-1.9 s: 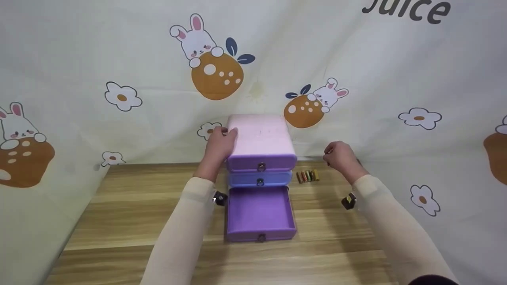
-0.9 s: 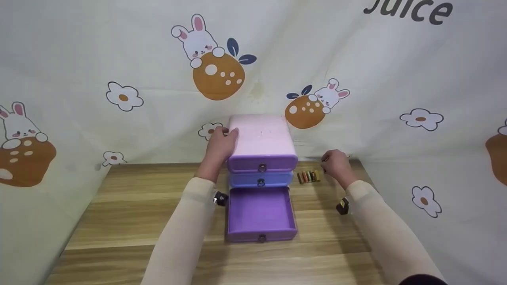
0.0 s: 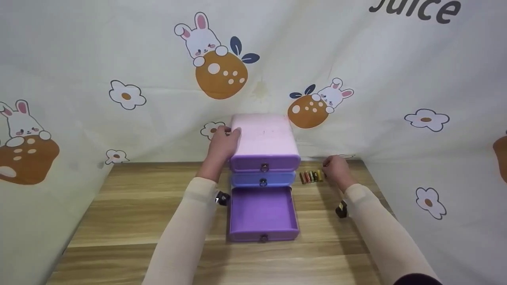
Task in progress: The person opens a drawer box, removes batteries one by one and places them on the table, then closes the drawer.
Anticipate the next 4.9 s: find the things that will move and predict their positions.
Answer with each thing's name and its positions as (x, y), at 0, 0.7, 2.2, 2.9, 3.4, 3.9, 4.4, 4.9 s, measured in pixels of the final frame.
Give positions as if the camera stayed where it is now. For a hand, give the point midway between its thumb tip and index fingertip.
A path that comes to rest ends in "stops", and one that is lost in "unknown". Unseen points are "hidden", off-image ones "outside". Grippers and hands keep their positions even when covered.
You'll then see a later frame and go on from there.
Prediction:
right hand: (321, 170) (321, 173) (327, 175) (296, 196) (264, 253) (260, 258) (262, 253) (265, 249)

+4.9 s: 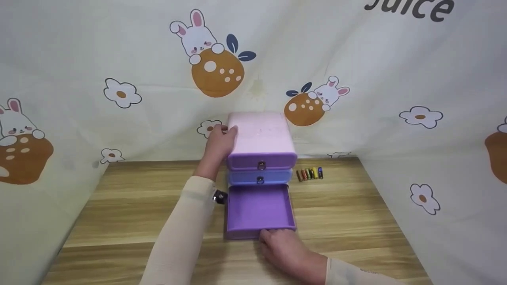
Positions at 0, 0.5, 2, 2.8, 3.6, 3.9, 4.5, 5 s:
purple plastic drawer: (260, 212) (260, 212) (261, 207) (261, 200) (260, 196) (260, 194) stops
right hand: (262, 247) (262, 247) (260, 237) (260, 226) (258, 221) (258, 219) (258, 216) (257, 212)

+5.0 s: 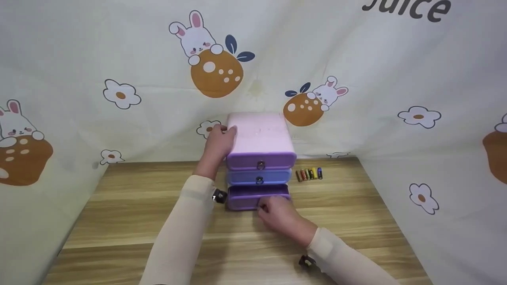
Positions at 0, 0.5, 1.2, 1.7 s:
right hand: (257, 213) (256, 207) (255, 205) (255, 203)

